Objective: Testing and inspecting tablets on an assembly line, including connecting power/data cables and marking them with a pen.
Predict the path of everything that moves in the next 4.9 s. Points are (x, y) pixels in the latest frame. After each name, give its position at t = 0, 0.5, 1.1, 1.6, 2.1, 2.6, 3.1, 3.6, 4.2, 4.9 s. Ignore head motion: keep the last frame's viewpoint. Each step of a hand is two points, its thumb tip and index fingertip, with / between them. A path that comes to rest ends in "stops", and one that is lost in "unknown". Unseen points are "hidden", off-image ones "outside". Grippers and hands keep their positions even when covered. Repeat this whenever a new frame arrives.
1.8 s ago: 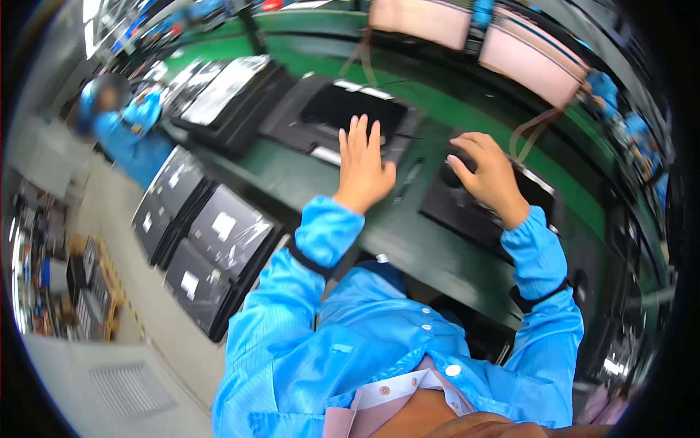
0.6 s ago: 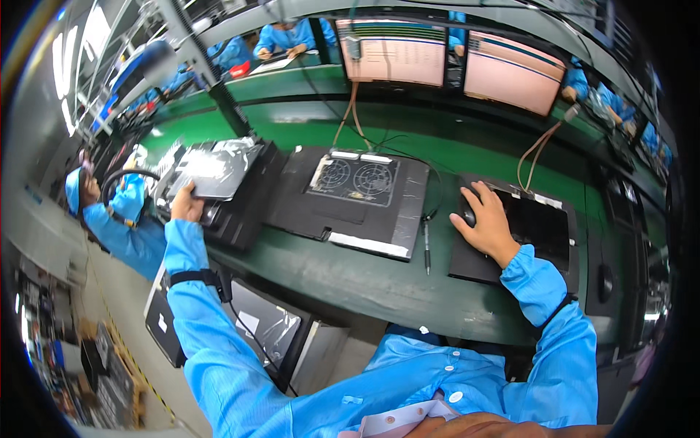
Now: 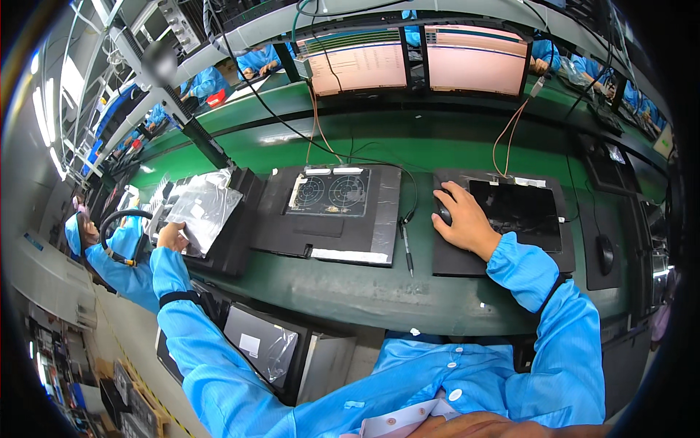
tablet with black screen: hidden hidden (607, 163) (585, 160) (580, 144) (652, 171) (650, 210) (647, 212) (572, 243) (301, 293)
black foam tray: (607, 162) (607, 162) (607, 162) (592, 164) (591, 153) (659, 203) (652, 231) (644, 219) hidden hidden
black plug-in cable: (413, 206) (413, 206) (413, 206) (413, 206) (413, 206) (413, 206) (413, 206) (413, 206) (413, 206) (397, 202)
left hand: (182, 222)/(182, 224) (180, 223)/(179, 222) (175, 213)/(158, 213) (351, 287)/(356, 278) (393, 312)/(400, 307) (433, 307)/(443, 302) (439, 297)/(448, 290) (444, 289)/(451, 283) (506, 329)/(521, 274) (302, 309)/(307, 297)
right hand: (437, 217)/(440, 193) (438, 216)/(442, 191) (471, 203)/(479, 173) (613, 169)/(610, 178) (612, 158)/(606, 156) (655, 203)/(654, 198) (658, 213)/(660, 228) (659, 212)/(655, 221) (617, 225)/(602, 217) (401, 212)/(398, 201)

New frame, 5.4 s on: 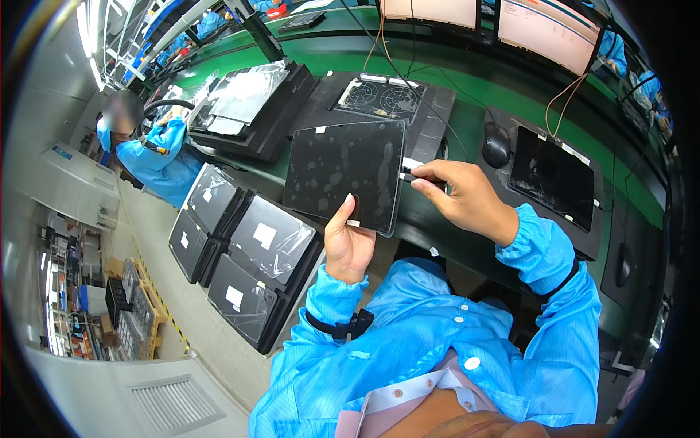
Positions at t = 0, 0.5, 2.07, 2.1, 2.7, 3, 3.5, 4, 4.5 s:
tablet with black screen: (346, 175) (371, 129) (382, 109) stops
black pen: (448, 165) (448, 165) (448, 165) (448, 165) (277, 217) (283, 216) (246, 287) (261, 275) (650, 107)
black plug-in cable: (413, 176) (431, 136) hidden hidden hidden hidden hidden hidden (449, 126)
left hand: (347, 196)/(355, 182) (382, 143)/(389, 137) (352, 191)/(332, 177) (346, 219)/(329, 206) (290, 296)/(272, 283) (292, 298)/(282, 290) (291, 299)/(275, 294) (293, 299)/(267, 286) (281, 303)/(262, 286)
right hand: (419, 187)/(417, 175) (420, 167)/(424, 133) (451, 168)/(457, 150) (449, 169)/(458, 150) (261, 233)/(269, 233) (266, 228)/(269, 226) (235, 301)/(237, 298) (242, 280)/(238, 273) unknown

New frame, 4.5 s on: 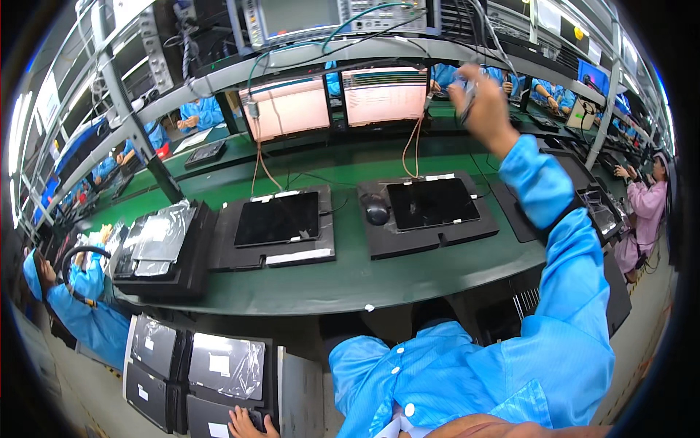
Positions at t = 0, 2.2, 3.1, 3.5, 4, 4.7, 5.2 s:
tablet in protective film: (164, 232) (163, 257) (292, 345) (220, 358) stops
tablet with black screen: (432, 204) (432, 204) (432, 204) (432, 204) (432, 204) (437, 196) (349, 255)
black pen: (468, 101) (203, 260) (349, 286) (392, 286) (480, 197) (484, 188) (417, 251)
left hand: (266, 418)/(240, 409) (188, 354)/(208, 325) (307, 357)/(297, 345) (207, 361)/(204, 359) (305, 317)/(288, 298) (433, 222)/(434, 194) (355, 264)/(350, 251)
right hand: (454, 89)/(461, 76) (200, 262)/(184, 261) (327, 292)/(317, 283) (374, 287)/(361, 282) (483, 201)/(477, 193) (480, 192)/(481, 182) (400, 248)/(387, 245)

